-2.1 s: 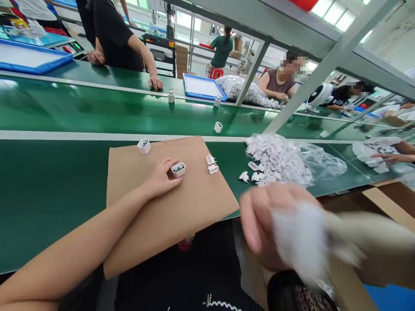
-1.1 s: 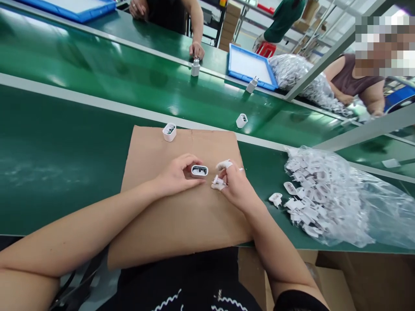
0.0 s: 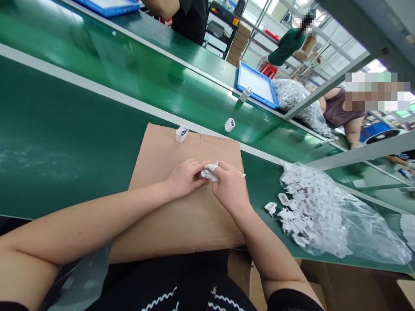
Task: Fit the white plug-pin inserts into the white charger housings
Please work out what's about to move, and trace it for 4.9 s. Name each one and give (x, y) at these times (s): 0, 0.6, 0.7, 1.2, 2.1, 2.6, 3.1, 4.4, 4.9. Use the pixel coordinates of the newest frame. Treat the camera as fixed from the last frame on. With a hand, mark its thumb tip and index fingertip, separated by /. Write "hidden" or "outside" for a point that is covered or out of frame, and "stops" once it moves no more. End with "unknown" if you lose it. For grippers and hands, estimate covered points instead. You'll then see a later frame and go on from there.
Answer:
white charger housing: (203, 174) hidden (320, 107) hidden hidden hidden hidden hidden hidden
white charger housing: (230, 125) (230, 125) (230, 125) (228, 141) (224, 174) (222, 174) (223, 176) (244, 110) (244, 110)
bunch of white plug-pin inserts: (211, 174) (239, 178) (242, 173) (251, 167) (230, 174) (227, 174) (231, 178) (254, 167) (241, 173)
left hand: (209, 179)/(212, 166) (213, 123)/(210, 119) (207, 115)/(206, 109) (214, 123)/(221, 107) (221, 178)/(220, 171) (220, 180)/(222, 165) (218, 178)/(214, 176) (226, 151)/(224, 130) unknown
right hand: (216, 176)/(207, 175) (237, 179)/(235, 175) (238, 175)/(234, 170) (245, 163)/(243, 163) (227, 172)/(222, 164) (225, 174)/(216, 171) (223, 176)/(228, 159) (250, 150)/(242, 155) (238, 161)/(233, 164)

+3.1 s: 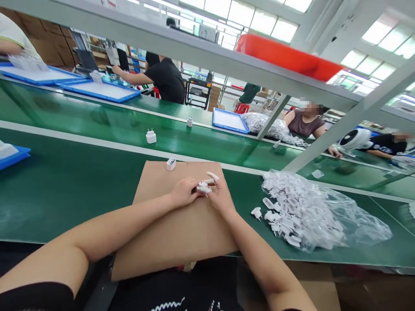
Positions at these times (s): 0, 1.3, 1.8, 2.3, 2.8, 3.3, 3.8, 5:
white charger housing: (202, 187) (187, 141) stops
white charger housing: (171, 164) (171, 164) (171, 164) (171, 164) (175, 164) (200, 184) (198, 183) (190, 154)
bunch of white plug-pin inserts: (207, 187) (222, 177) (218, 185) (215, 185) (215, 182) (216, 184) (206, 185) (211, 186)
left hand: (203, 193)/(199, 193) (186, 163)/(188, 154) unknown
right hand: (205, 189)/(207, 176) (220, 166)/(216, 171) (218, 177)/(213, 180) (212, 177)/(212, 181) (213, 180)/(213, 178) (210, 182)/(212, 179) (206, 188)/(199, 180) (207, 187)/(211, 176)

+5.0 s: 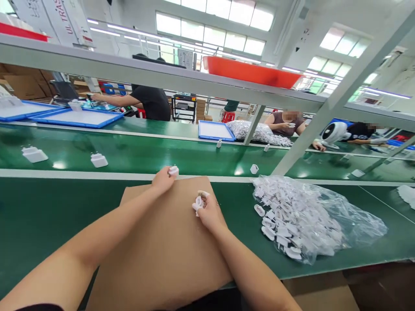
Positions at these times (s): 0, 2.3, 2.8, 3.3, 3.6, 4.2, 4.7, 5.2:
white charger housing: (173, 172) (88, 157) stops
bunch of white plug-pin inserts: (198, 204) hidden hidden hidden (250, 200) (204, 205) (209, 203) (203, 198)
right hand: (193, 207)/(198, 193) (189, 207)/(190, 202) (266, 227)/(266, 217) (245, 219)/(243, 210) (249, 202)/(247, 196) (205, 189)/(201, 190) (208, 191)/(210, 187) (203, 200)/(202, 191)

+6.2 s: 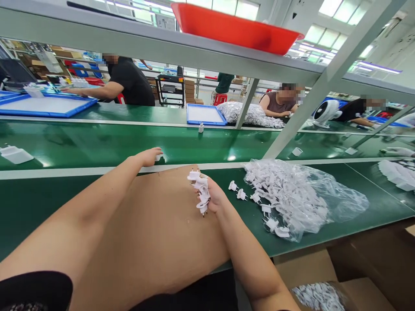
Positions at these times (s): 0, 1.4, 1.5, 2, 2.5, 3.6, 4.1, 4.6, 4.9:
white charger housing: (159, 156) (113, 194) (109, 196) (106, 198) (125, 204) (45, 149) stops
bunch of white plug-pin inserts: hidden (186, 197) (184, 198) (183, 197) (186, 199) (194, 196) (200, 190) (198, 190) (191, 191)
white plug-pin insert: hidden hidden hidden hidden hidden hidden (181, 200) (173, 193) (175, 194)
left hand: (158, 162)/(163, 154) (177, 204)/(177, 198) (177, 203)/(177, 200) (177, 204)/(177, 191) (175, 196)/(175, 192) (193, 215)/(194, 204) (183, 202)/(184, 203) (175, 194)/(176, 195) (176, 196)/(175, 195)

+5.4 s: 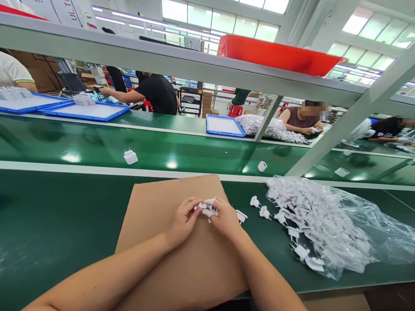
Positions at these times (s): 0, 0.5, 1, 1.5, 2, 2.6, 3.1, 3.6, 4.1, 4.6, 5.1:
white charger housing: (262, 166) (262, 166) (262, 166) (262, 166) (262, 166) (262, 166) (262, 166) (262, 166) (248, 169) (215, 212) (191, 208)
bunch of white plug-pin inserts: (209, 209) (209, 205) (210, 204) (207, 205) (207, 205) (206, 206) (211, 204) (209, 206) (212, 199) (214, 200) (209, 205)
left hand: (201, 207)/(205, 203) (201, 205)/(202, 205) (199, 204)/(199, 203) (201, 207)/(201, 211) (200, 209)/(200, 213) (201, 210)/(200, 215) (206, 215)/(205, 215) (208, 171)/(211, 163) (213, 171)/(212, 167) (211, 215)/(205, 203) (206, 213)/(203, 206)
right hand: (208, 211)/(202, 204) (208, 208)/(204, 200) (206, 204)/(204, 200) (207, 210)/(202, 202) (204, 206)/(203, 201) (205, 207)/(203, 201) (214, 208)/(211, 204) (216, 211)/(213, 208) (217, 204)/(213, 199) (217, 202)/(212, 196) (213, 208)/(206, 202)

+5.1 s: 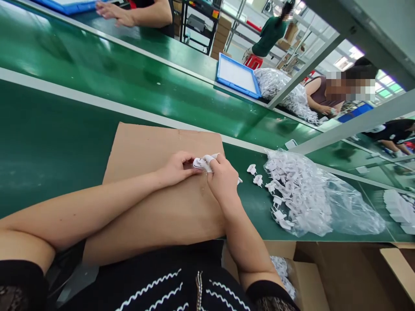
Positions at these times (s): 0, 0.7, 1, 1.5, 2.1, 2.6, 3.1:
white charger housing: (197, 163) (199, 163) (197, 163) (208, 166) (222, 161) (220, 163) (220, 166)
bunch of white plug-pin inserts: (207, 163) (207, 163) (206, 163) (213, 166) (210, 171) (208, 174) (207, 174)
left hand: (204, 171)/(200, 163) (201, 170)/(202, 159) (201, 170)/(200, 161) (200, 163)/(198, 159) (199, 157)/(202, 157) (197, 173)/(202, 152) (200, 176)/(198, 161)
right hand: (211, 167)/(204, 160) (212, 165)/(205, 163) (211, 167)/(205, 165) (210, 166)/(208, 155) (202, 172)/(203, 150) (203, 175)/(200, 152) (204, 179)/(198, 154)

